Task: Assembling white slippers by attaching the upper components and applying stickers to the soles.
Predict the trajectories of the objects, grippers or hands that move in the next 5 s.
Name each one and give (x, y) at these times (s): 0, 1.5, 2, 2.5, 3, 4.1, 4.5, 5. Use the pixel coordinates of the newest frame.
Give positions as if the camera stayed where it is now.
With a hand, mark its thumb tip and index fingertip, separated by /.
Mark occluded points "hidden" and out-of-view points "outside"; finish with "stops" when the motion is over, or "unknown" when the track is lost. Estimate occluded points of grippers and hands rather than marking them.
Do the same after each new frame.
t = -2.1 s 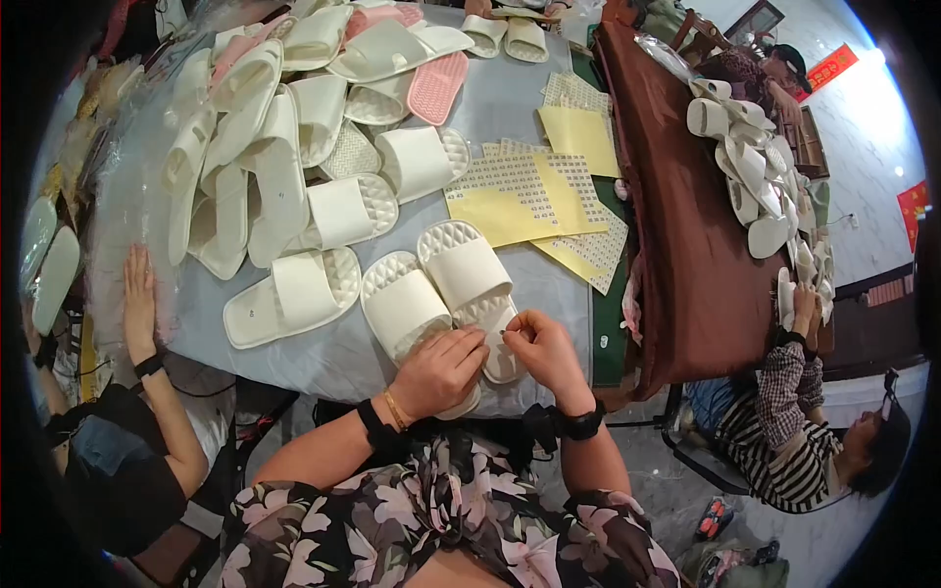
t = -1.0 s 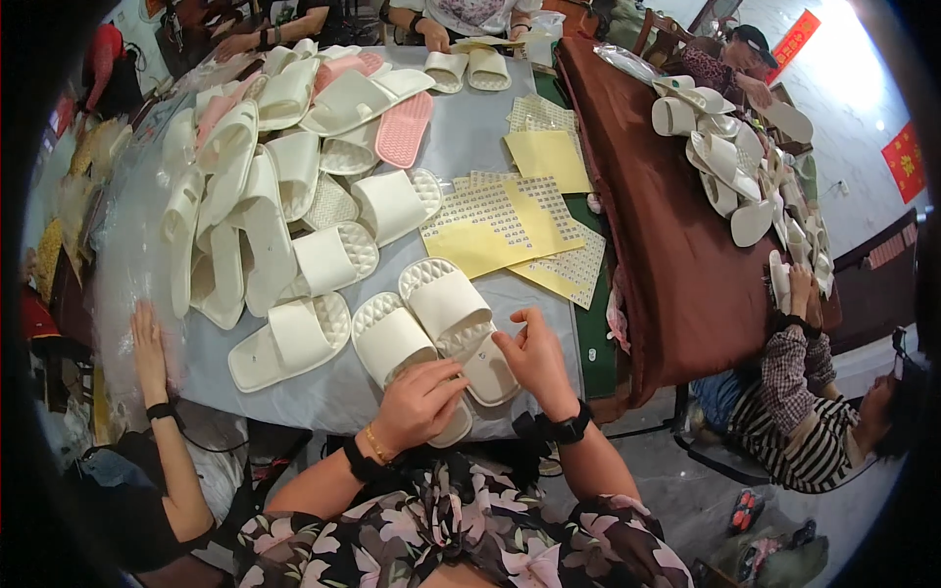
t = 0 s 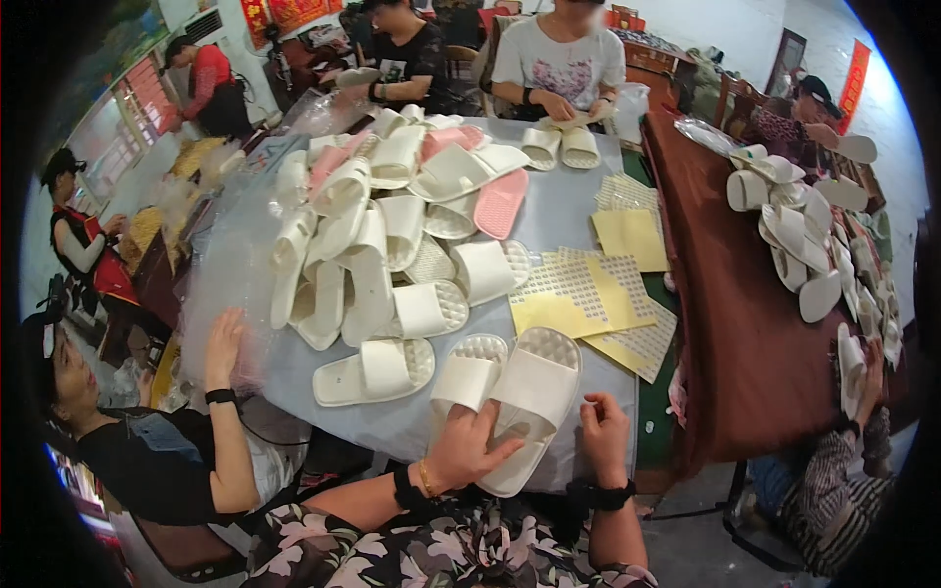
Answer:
pair of white slippers: hidden (784, 367) (579, 405) (511, 399) (502, 387) stops
thin metal picking tool: hidden hidden hidden (602, 396) (573, 415) (563, 431) (559, 436) hidden
left hand: (524, 438)/(500, 408) (511, 429)/(511, 398) (498, 454)/(480, 392) (468, 425)/(454, 383) (497, 436)/(508, 409) (537, 457)/(536, 415) stops
right hand: (584, 406)/(588, 400) (790, 367)/(796, 363) (585, 402)/(599, 383) (593, 398)/(596, 385) (569, 430)/(570, 410) (560, 445)/(560, 431) (558, 443)/(561, 429) (556, 436)/(562, 430)

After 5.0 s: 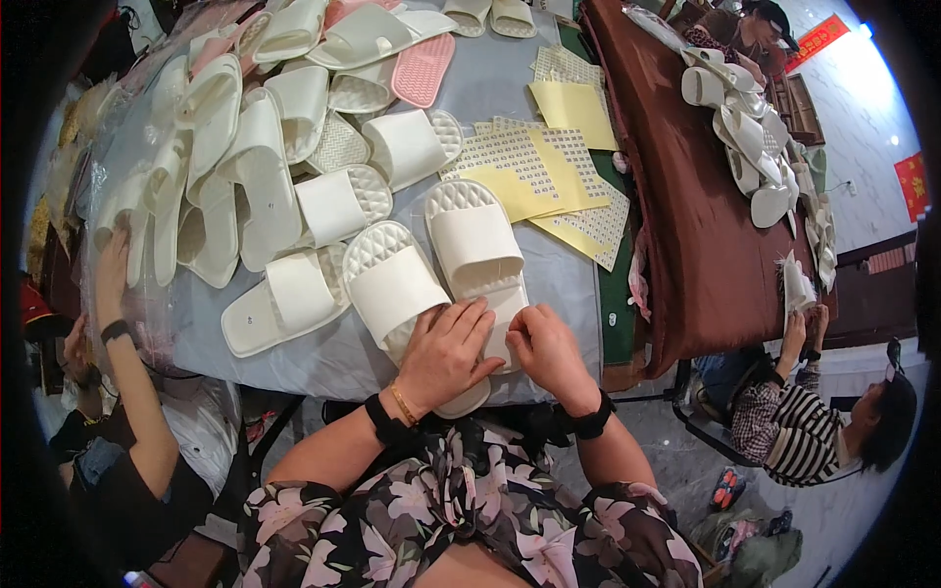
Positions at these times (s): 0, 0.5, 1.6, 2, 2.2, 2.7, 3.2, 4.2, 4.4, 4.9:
pair of white slippers: (440, 285) (440, 285) (437, 287) (444, 287) (443, 288) (436, 298) (228, 52) hidden hidden hidden
left hand: (498, 363)/(490, 315) (498, 361)/(489, 315) (490, 358)/(485, 318) (481, 341)/(464, 295) (484, 328)/(457, 272) (498, 337)/(453, 292) (283, 51)/(257, 47) (426, 349)/(419, 319) stops
right hand: (512, 336)/(517, 328) (511, 307)/(515, 304) (504, 301)/(520, 275) (541, 302)/(547, 287) (530, 305)/(536, 294) (533, 302)/(537, 298) (534, 300)/(536, 297) (719, 236)/(714, 232) (734, 219)/(742, 217) (737, 208)/(754, 188)

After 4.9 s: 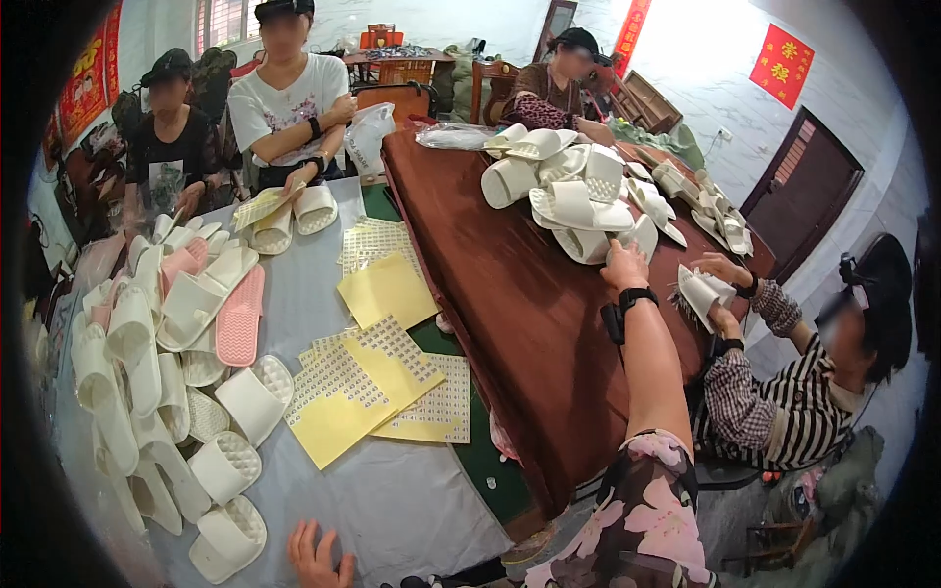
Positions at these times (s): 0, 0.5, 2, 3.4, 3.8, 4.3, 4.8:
pair of white slippers: (617, 241) (599, 260) outside (304, 517) stops
thin metal picking tool: hidden hidden (450, 568) hidden hidden (424, 396) hidden
left hand: (348, 555)/(330, 531) (350, 555)/(331, 532) outside/(333, 543) (344, 541)/(325, 514) (377, 535)/(367, 508) stops
right hand: (603, 273)/(613, 240) (591, 284)/(601, 272) (509, 526)/(505, 532) (388, 534)/(384, 486) (398, 521)/(394, 484) (421, 408)/(422, 390) (417, 420)/(424, 394)

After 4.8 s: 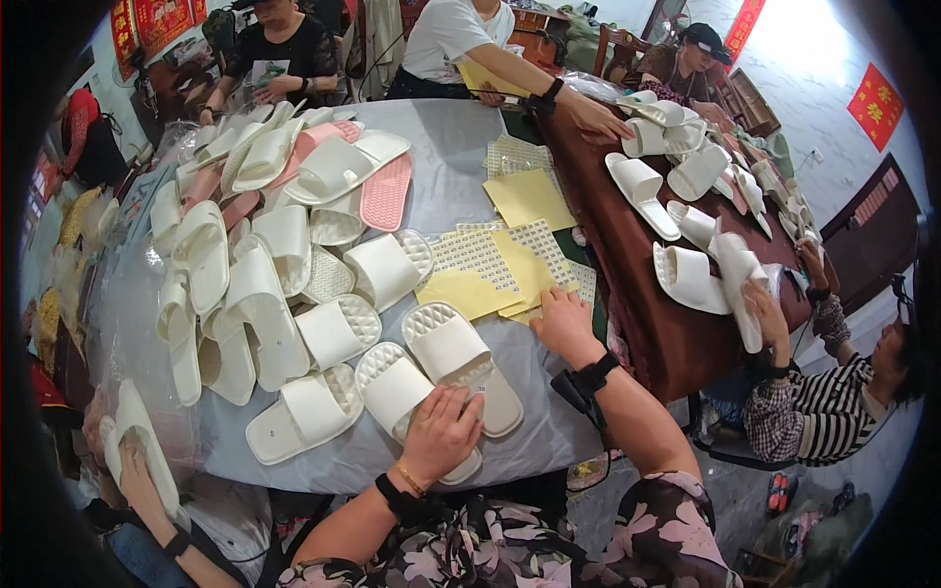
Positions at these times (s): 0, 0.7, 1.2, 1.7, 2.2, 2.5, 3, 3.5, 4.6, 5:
folded yellow sticker sheet: (529, 200) (529, 200) (529, 200) (532, 199) (533, 198) (524, 201) (525, 181) (539, 303) (553, 392) (551, 401)
yellow sheet of size stickers: (534, 262) (532, 262) (566, 267) hidden hidden hidden hidden (568, 288) stops
right hand: (534, 321)/(544, 299) (524, 292)/(531, 280) (546, 310)/(555, 300) (516, 239)/(529, 221) (525, 232)/(532, 226) (516, 233)/(526, 226) (554, 190)/(548, 188) (582, 299)/(575, 298) (553, 427)/(564, 386) (550, 409)/(566, 368)

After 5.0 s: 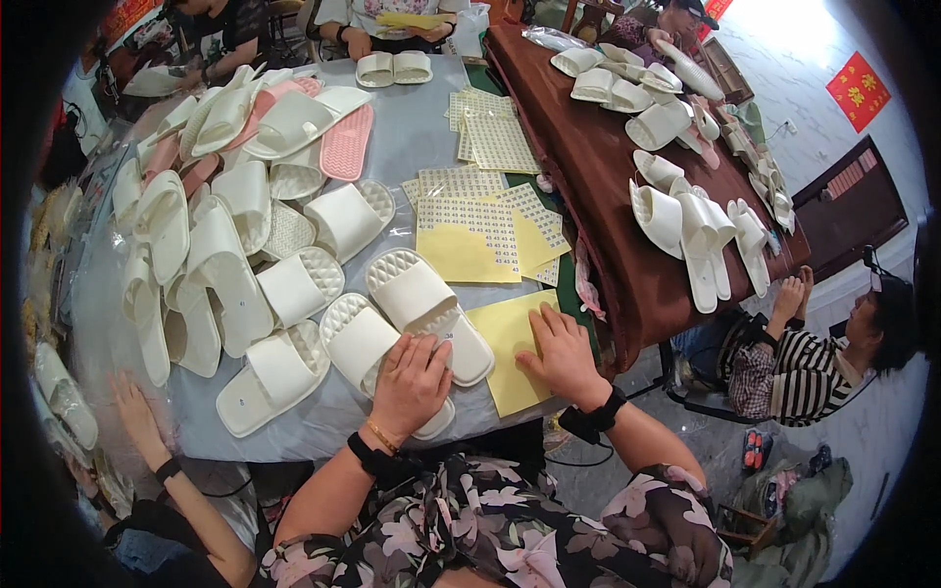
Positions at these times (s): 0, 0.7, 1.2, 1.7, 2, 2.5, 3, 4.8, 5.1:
folded yellow sticker sheet: (522, 347) (524, 343) (523, 338) (526, 332) (527, 329) (528, 310) (527, 312) (536, 303) (536, 302)
right hand: (521, 357)/(535, 315) (527, 323)/(529, 301) (527, 319)/(522, 295) (530, 310)/(527, 289) (528, 335)/(530, 312) (537, 319)/(532, 300) (534, 285)/(538, 275) stops

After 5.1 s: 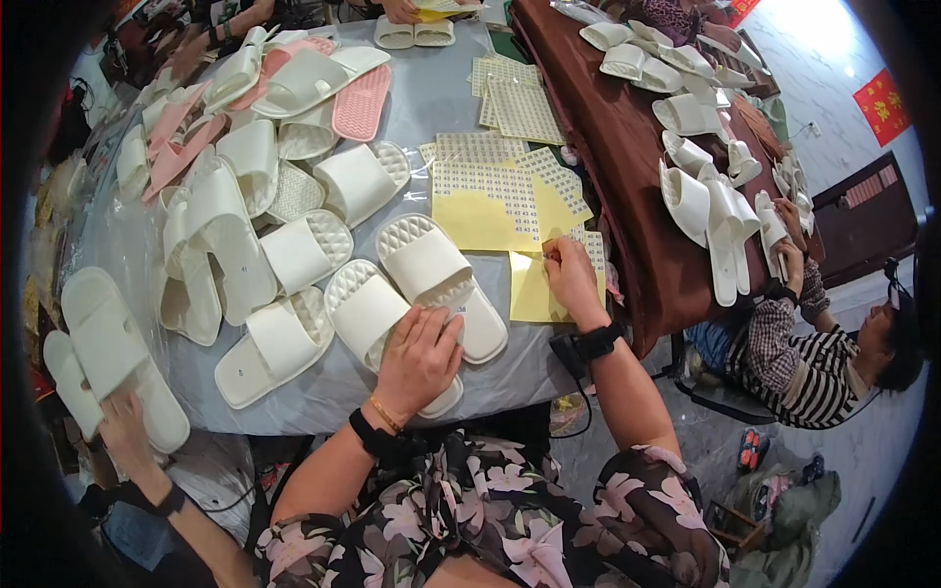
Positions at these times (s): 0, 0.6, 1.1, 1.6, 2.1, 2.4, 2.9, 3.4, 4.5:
thin metal picking tool: (547, 256) (557, 261) (473, 311) (469, 309) (475, 298) (497, 300) (512, 305) hidden hidden
left hand: (456, 349)/(459, 320) (457, 348)/(458, 320) (455, 347)/(458, 322) (456, 346)/(458, 319) (459, 346)/(462, 312) (457, 352)/(458, 321) (466, 361)/(444, 313) (478, 357)/(428, 322) (351, 334)/(333, 297)
right hand: (548, 261)/(550, 250) (558, 265)/(560, 257) (474, 324)/(472, 312) (470, 322)/(466, 307) (474, 312)/(470, 293) (487, 316)/(485, 297) (508, 314)/(504, 300) (514, 312)/(511, 302) (638, 273)/(632, 269)

